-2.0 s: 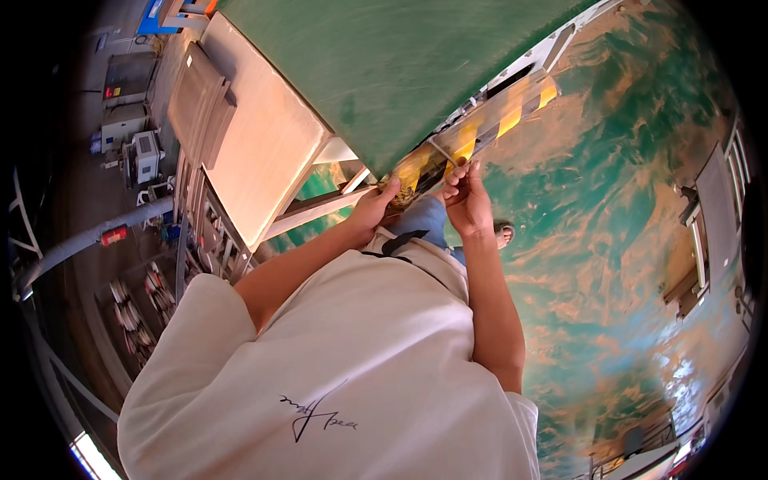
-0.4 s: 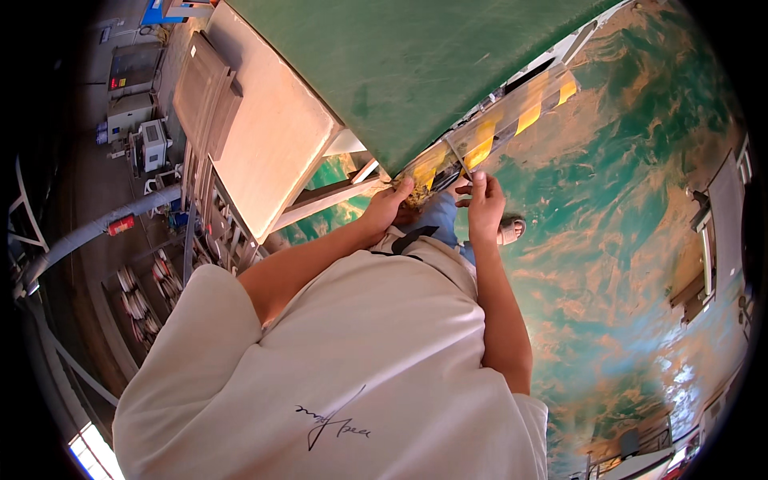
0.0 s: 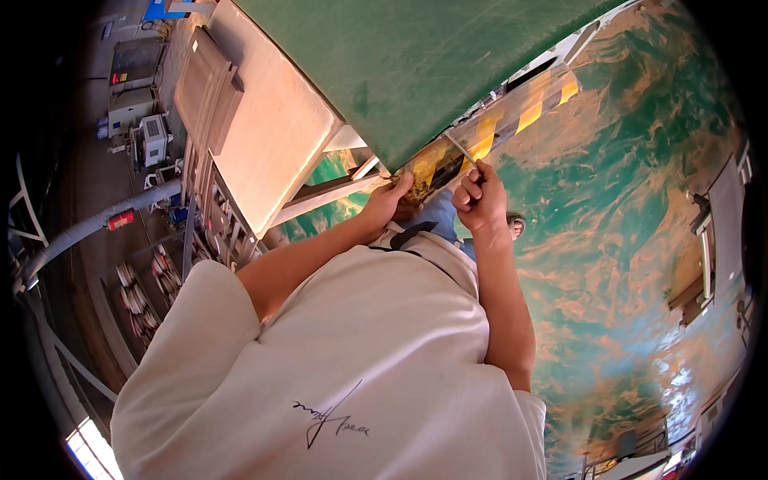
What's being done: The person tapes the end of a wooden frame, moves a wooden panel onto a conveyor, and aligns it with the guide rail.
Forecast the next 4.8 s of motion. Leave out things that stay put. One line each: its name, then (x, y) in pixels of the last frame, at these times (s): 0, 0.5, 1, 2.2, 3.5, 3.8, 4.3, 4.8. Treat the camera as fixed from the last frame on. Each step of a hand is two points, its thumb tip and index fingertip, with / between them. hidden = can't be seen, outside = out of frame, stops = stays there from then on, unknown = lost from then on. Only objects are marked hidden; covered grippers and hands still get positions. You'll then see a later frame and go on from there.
right hand: (480, 162)/(467, 176) (476, 166)/(471, 172) (466, 172)/(474, 176) (468, 172)/(475, 171) (459, 177)/(471, 155) (471, 179)/(481, 170) (474, 165)/(472, 184) (464, 173)/(471, 179)

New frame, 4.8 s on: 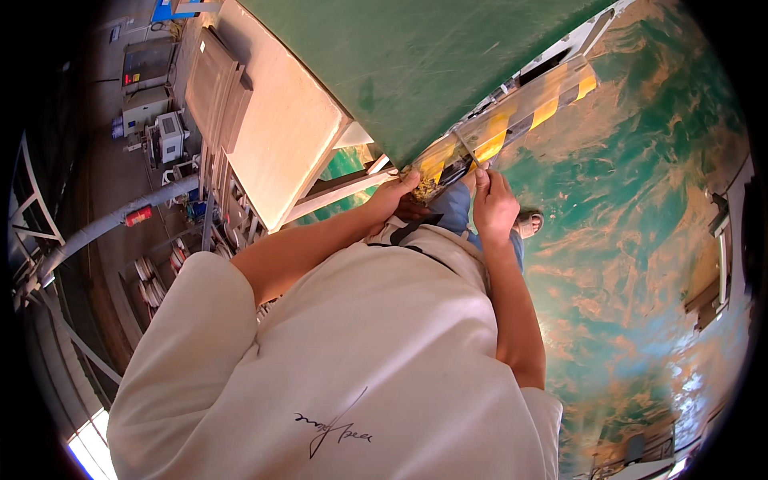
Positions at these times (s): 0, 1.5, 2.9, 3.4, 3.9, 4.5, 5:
thin silver metal wrench: (468, 149) (470, 150) (501, 195) (475, 147) (461, 138) (459, 138) hidden
left hand: (416, 170)/(427, 189) (414, 172)/(417, 186) (421, 185)/(416, 181) (418, 199)/(405, 215) (435, 179)/(429, 200) (434, 182)/(416, 189) (441, 160)/(426, 174)
right hand: (477, 170)/(485, 176) (487, 162)/(490, 180) (518, 173)/(514, 168) (480, 146)/(474, 150) (467, 139)/(466, 144) (463, 139)/(465, 141) (459, 137)/(459, 137)

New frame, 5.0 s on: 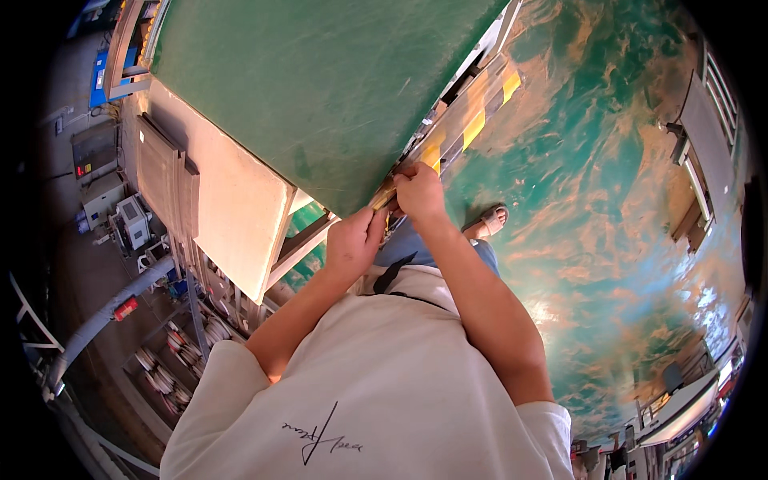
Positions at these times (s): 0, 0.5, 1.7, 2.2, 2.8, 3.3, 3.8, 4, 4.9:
left hand: (386, 210)/(376, 226) (425, 150)/(400, 161) (428, 149)/(419, 152) (439, 163)/(433, 161) (425, 188)/(416, 196) (355, 256)/(369, 245) (353, 246)/(365, 237) (353, 245)/(362, 234) (344, 230)/(361, 218)
right hand: (399, 176)/(399, 175) (414, 179)/(409, 179) (487, 132)/(487, 132) (513, 114)/(484, 104) (512, 89)/(486, 88) (523, 75)/(500, 75) (519, 80)/(499, 74) (512, 76)/(493, 77) (507, 94)/(472, 103)

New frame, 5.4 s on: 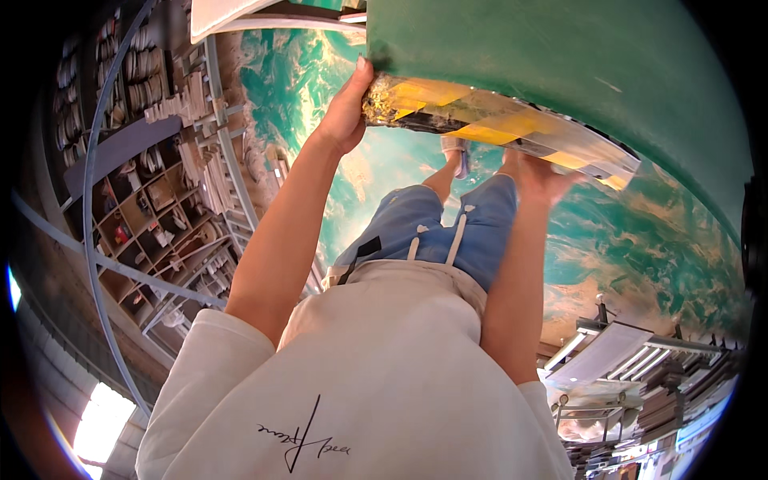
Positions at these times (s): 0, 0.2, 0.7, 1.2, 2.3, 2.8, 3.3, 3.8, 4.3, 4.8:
thin silver metal wrench: hidden hidden hidden hidden (476, 101) (496, 106) (483, 105) (481, 102) (480, 107) (488, 114)
left hand: (361, 57)/(387, 63) (362, 51)/(388, 57) (358, 57)/(386, 72) (357, 80)/(375, 87) (421, 87)/(379, 49) (427, 89)/(381, 50) stops
right hand: (588, 165)/(558, 126) (521, 110)/(503, 92) (506, 108)/(475, 85) (445, 144)/(433, 144) (480, 116)/(462, 113) (500, 120)/(484, 115) (486, 121)/(470, 116) (487, 113)/(468, 110) (471, 128)/(468, 115) (474, 154)/(494, 140)

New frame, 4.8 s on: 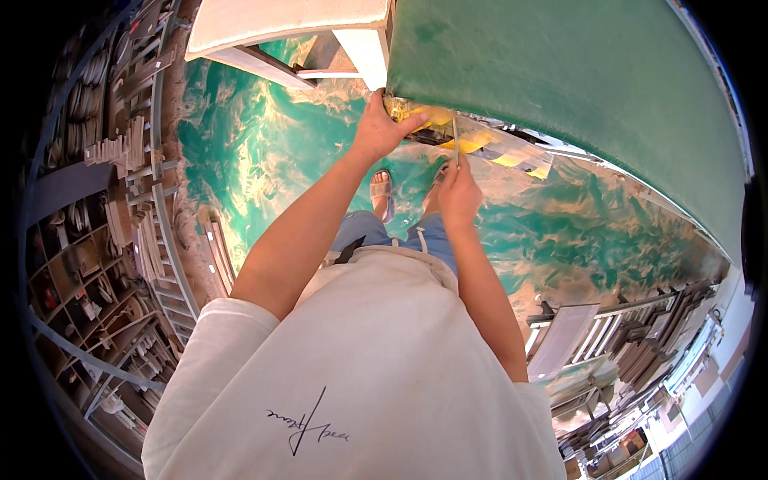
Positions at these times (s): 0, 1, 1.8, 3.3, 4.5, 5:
thin silver metal wrench: (456, 137) (431, 127) (447, 127) (451, 121) hidden hidden
left hand: (426, 118)/(384, 92) (420, 103)/(419, 113) (430, 122)/(427, 124) (448, 125)/(424, 140) (504, 106)/(494, 119) (538, 145)/(522, 145)
right hand: (450, 165)/(460, 155) (442, 128)/(437, 142) (451, 121)/(439, 135) (449, 123)/(443, 137) (453, 131)/(447, 135) (469, 138)/(457, 136)

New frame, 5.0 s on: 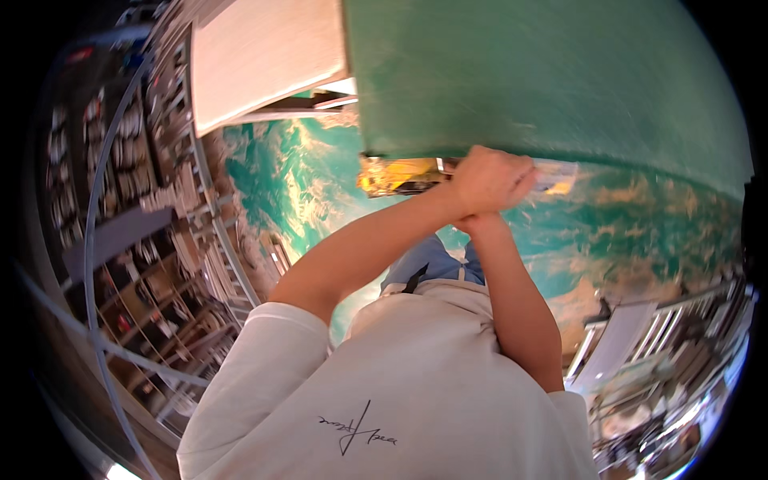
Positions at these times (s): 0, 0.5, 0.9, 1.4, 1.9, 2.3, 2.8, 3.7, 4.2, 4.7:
thin silver metal wrench: hidden hidden hidden (287, 214) (199, 182) hidden hidden hidden hidden hidden
left hand: (535, 175)/(518, 176) (533, 174)/(519, 175) (534, 190)/(526, 186) (271, 215)/(282, 218) (194, 188)/(201, 186) (201, 216)/(204, 215) (165, 80)/(168, 79) outside unknown
right hand: (470, 167)/(457, 167) (475, 157)/(459, 158) (481, 178)/(469, 182) (290, 217)/(299, 224) (197, 178)/(204, 175) (162, 117)/(169, 115) (173, 44)/(179, 42) outside unknown

